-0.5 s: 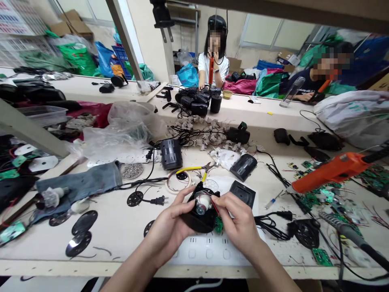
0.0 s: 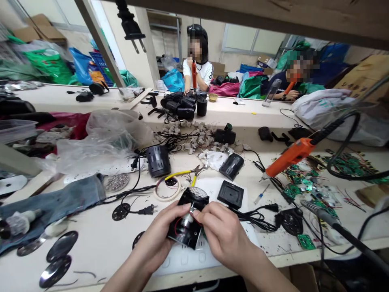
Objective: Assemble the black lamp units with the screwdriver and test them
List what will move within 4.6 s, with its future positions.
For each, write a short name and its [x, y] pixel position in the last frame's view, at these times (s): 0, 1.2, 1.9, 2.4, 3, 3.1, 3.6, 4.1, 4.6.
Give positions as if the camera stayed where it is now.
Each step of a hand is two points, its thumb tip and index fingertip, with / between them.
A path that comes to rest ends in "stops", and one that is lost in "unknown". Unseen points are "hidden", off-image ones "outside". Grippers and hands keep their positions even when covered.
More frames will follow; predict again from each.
black lamp unit: [188, 219] [185, 215] [192, 219] [185, 213] [188, 213] [188, 212] [191, 213] [193, 216] [196, 217]
white wiping cloth: [216, 160] [193, 183] [194, 190] [192, 183] [191, 191] [191, 190] [195, 189] stops
left hand: [191, 204]/[190, 205] [189, 200]/[189, 196] [199, 204]/[196, 196] [190, 200]/[189, 197] [192, 200]/[191, 192] [191, 199]/[190, 192] [195, 200]/[193, 195] [198, 198]/[196, 195] [202, 200]/[199, 195]
right hand: [206, 220]/[192, 218] [204, 187]/[191, 187] [200, 191]/[193, 191] [202, 193]/[189, 186] [199, 189]/[196, 188] [197, 189]/[194, 187] [200, 186]/[197, 190] [209, 190]/[199, 190] [203, 186]/[202, 190]

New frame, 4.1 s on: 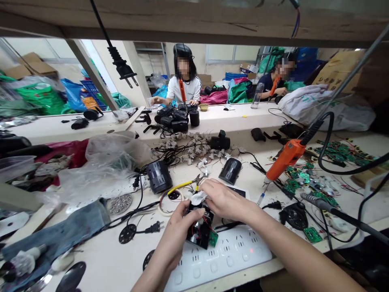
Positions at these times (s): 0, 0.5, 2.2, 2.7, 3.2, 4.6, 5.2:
black lamp unit: [199, 225] [202, 226] hidden outside hidden outside outside
white wiping cloth: [198, 198] [199, 199] [226, 162] stops
black lamp plug with bundled cord: hidden hidden [273, 204] outside [258, 233] [252, 230] [252, 230]
right hand: [211, 197]/[202, 199] [206, 194]/[204, 199] [293, 215]/[281, 210] unknown

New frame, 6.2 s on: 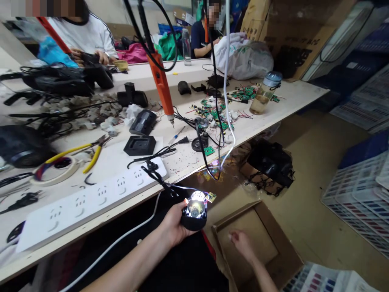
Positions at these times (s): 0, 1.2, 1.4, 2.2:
black lamp unit: [195, 213] [166, 228] [161, 233] [24, 199]
black lamp plug with bundled cord: [151, 167] [157, 167] [158, 168] [117, 171]
empty open cardboard box: [255, 246] [142, 276] [142, 276] hidden
left hand: [190, 202]/[198, 204] [162, 208]/[167, 218] [155, 215]/[160, 224] outside/[9, 180]
right hand: [226, 227]/[228, 231] [163, 174]/[157, 162] [163, 174]/[157, 162] [101, 197]/[113, 182]

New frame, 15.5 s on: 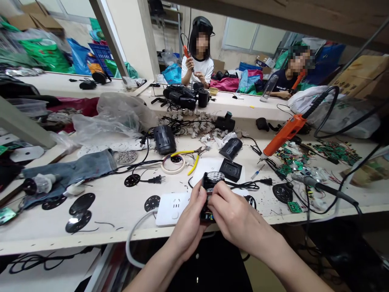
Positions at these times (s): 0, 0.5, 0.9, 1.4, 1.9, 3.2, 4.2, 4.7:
black lamp unit: [210, 197] [209, 195] [203, 191] [198, 187] [210, 194] [203, 187] [208, 186] [206, 188]
left hand: [205, 186]/[205, 177] [207, 189]/[206, 182] [206, 192]/[198, 174] [206, 189]/[196, 171] [216, 203]/[204, 178] [213, 199]/[190, 173] [220, 200]/[207, 179] [212, 201]/[204, 198]
right hand: [215, 206]/[210, 214] [220, 217]/[202, 201] [222, 235]/[225, 220] [224, 224]/[225, 210] [233, 217]/[226, 213] [225, 203]/[216, 205] [225, 214]/[216, 213] [226, 219]/[213, 209]

